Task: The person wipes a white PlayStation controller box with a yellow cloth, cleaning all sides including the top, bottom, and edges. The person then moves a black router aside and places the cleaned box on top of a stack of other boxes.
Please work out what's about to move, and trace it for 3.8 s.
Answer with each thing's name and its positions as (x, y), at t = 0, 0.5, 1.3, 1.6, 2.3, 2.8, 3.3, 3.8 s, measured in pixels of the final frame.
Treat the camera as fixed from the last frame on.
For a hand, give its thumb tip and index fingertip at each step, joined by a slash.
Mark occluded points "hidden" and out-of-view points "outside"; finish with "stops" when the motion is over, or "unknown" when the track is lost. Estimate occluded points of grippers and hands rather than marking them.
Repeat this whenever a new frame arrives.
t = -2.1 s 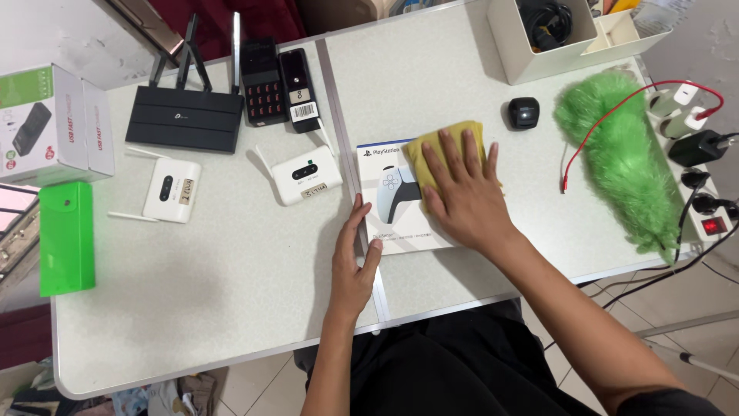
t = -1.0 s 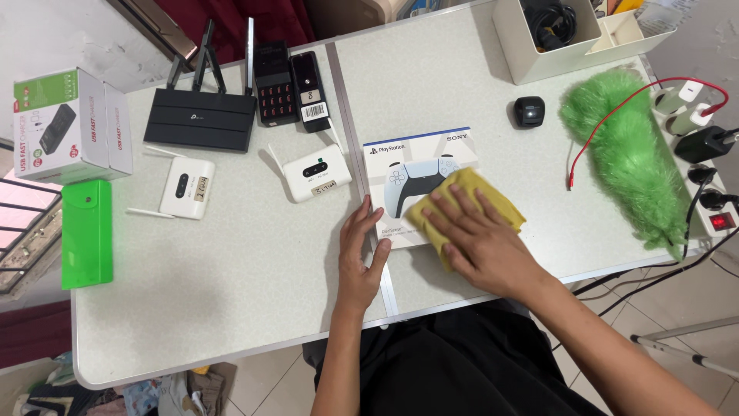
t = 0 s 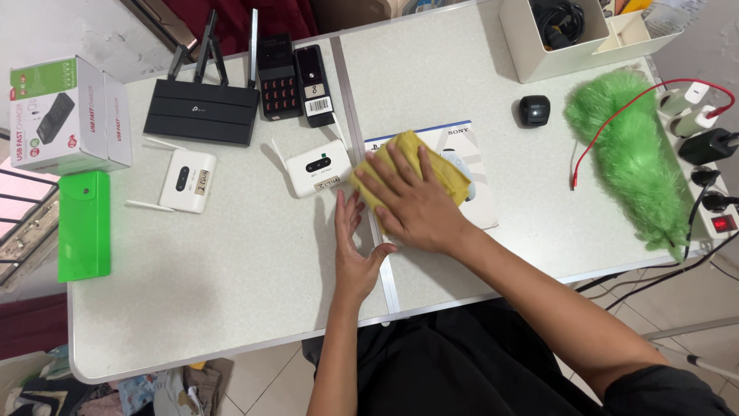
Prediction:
yellow cloth: (411, 177) (458, 212) (408, 161) (421, 200) (453, 171) (420, 174) (462, 187) (422, 163)
left hand: (400, 245)/(340, 191) (396, 234)/(387, 203) (396, 241)/(335, 189) (399, 241)/(354, 188) (398, 233)/(358, 189) (396, 241)/(346, 188) (399, 237)/(352, 187) (397, 242)/(352, 188)
right hand: (376, 209)/(361, 167) (433, 239)/(415, 205) (372, 188)/(362, 145) (391, 236)/(372, 199) (436, 186)/(431, 146) (385, 199)/(373, 156) (430, 211)/(419, 169) (385, 182)/(378, 139)

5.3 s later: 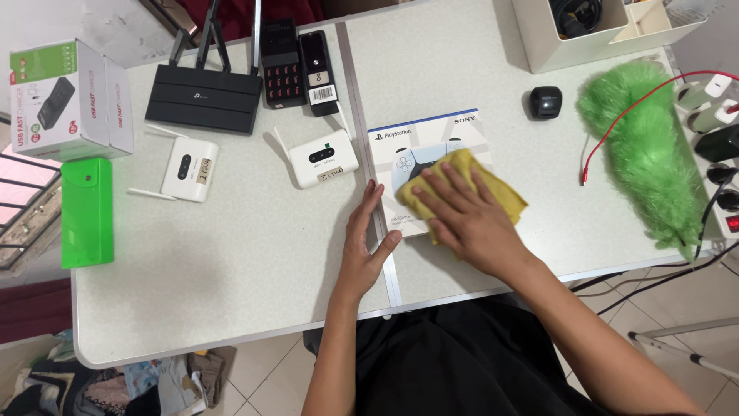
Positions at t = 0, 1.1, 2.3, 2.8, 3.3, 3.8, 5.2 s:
white PlayStation controller box: (433, 174) (433, 174) (339, 213) (329, 199) (332, 209) stops
yellow cloth: (462, 199) (524, 180) stops
black router with four antennas: (203, 99) (203, 99) (203, 99) (203, 99) (203, 99) (203, 99) (222, 87)
small white router with two antennas: (322, 158) (322, 158) (322, 158) (322, 158) (322, 158) (264, 147) (272, 153)
left hand: (404, 233)/(381, 188) (401, 231)/(373, 190) (309, 272)/(286, 233) (288, 246)/(267, 217) (246, 206)/(237, 183) (229, 167)/(223, 147) (228, 168)/(222, 145)
right hand: (427, 223)/(414, 186) (498, 191)/(497, 176) (391, 235)/(388, 195) (375, 191)/(372, 172) (268, 176)/(258, 156) (230, 138)/(217, 106) (240, 130)/(230, 77)

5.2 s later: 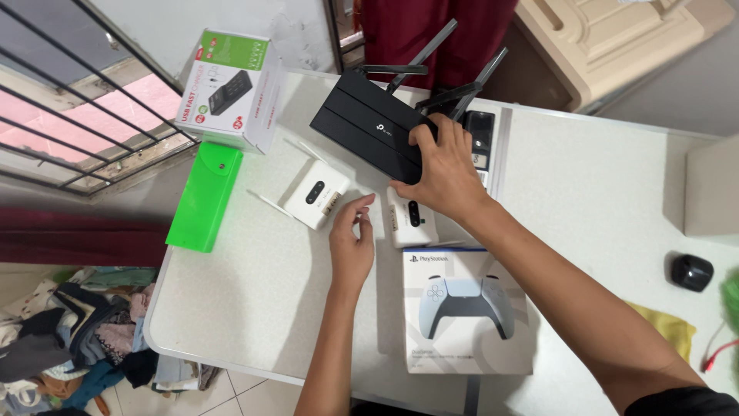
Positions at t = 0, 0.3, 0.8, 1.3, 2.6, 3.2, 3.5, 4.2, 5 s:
white PlayStation controller box: (466, 311) (466, 311) (466, 311) (466, 311) (474, 327) (408, 226) (379, 156) (343, 99) (316, 97)
black router with four antennas: (381, 129) (448, 151) (554, 209) (544, 215) (551, 210) stops
small white router with two antennas: (316, 194) (316, 194) (316, 194) (316, 194) (316, 194) (316, 194) (296, 184) (298, 206) (301, 220)
left hand: (366, 218)/(373, 196) (398, 221)/(407, 201) (486, 257)/(495, 234) (480, 255)/(489, 234) (414, 322)/(399, 300) (344, 231)/(339, 208) (301, 219)/(291, 185) (314, 224)/(283, 191) (326, 185)/(313, 142)
right hand: (397, 188)/(414, 140) (460, 215)/(486, 166) (547, 273)/(590, 238) (536, 271)/(580, 242) (531, 344)/(540, 301) (464, 238)/(474, 202) (429, 176)/(444, 149) (386, 118)/(406, 93) (339, 170)/(339, 123)

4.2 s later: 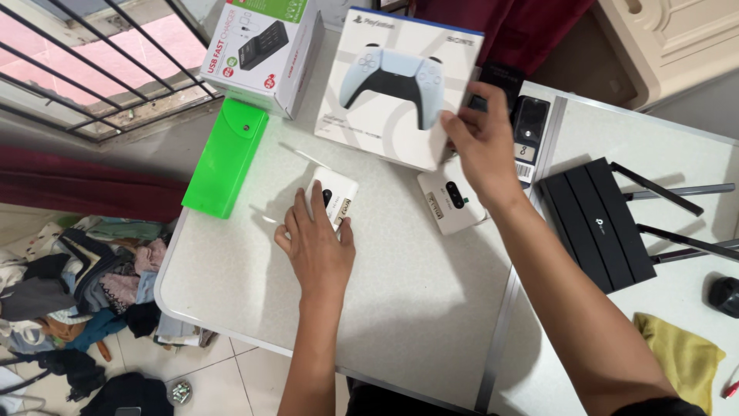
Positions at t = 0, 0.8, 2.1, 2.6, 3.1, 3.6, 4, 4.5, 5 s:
white PlayStation controller box: (398, 89) (369, 83) (362, 76) (425, 119) stops
black router with four antennas: (597, 225) (597, 225) (597, 225) (597, 225) (597, 225) (597, 225) (589, 228) (593, 233) (566, 292)
small white router with two antennas: (328, 201) (331, 218) stops
left hand: (345, 224)/(315, 186) (364, 183)/(357, 135) (363, 173)/(354, 130) (458, 274)/(467, 250) (529, 320)/(541, 301) (522, 318)/(536, 298) (523, 320)/(536, 301) (521, 319)/(534, 302) (519, 308)/(517, 275)
right hand: (445, 115)/(468, 88) (381, 167)/(386, 114) (379, 160)/(385, 115) (491, 284)/(485, 265) (564, 327)/(564, 308) (603, 314)/(641, 280) (589, 298)/(640, 268) (599, 305)/(649, 281) (607, 374)/(642, 339)

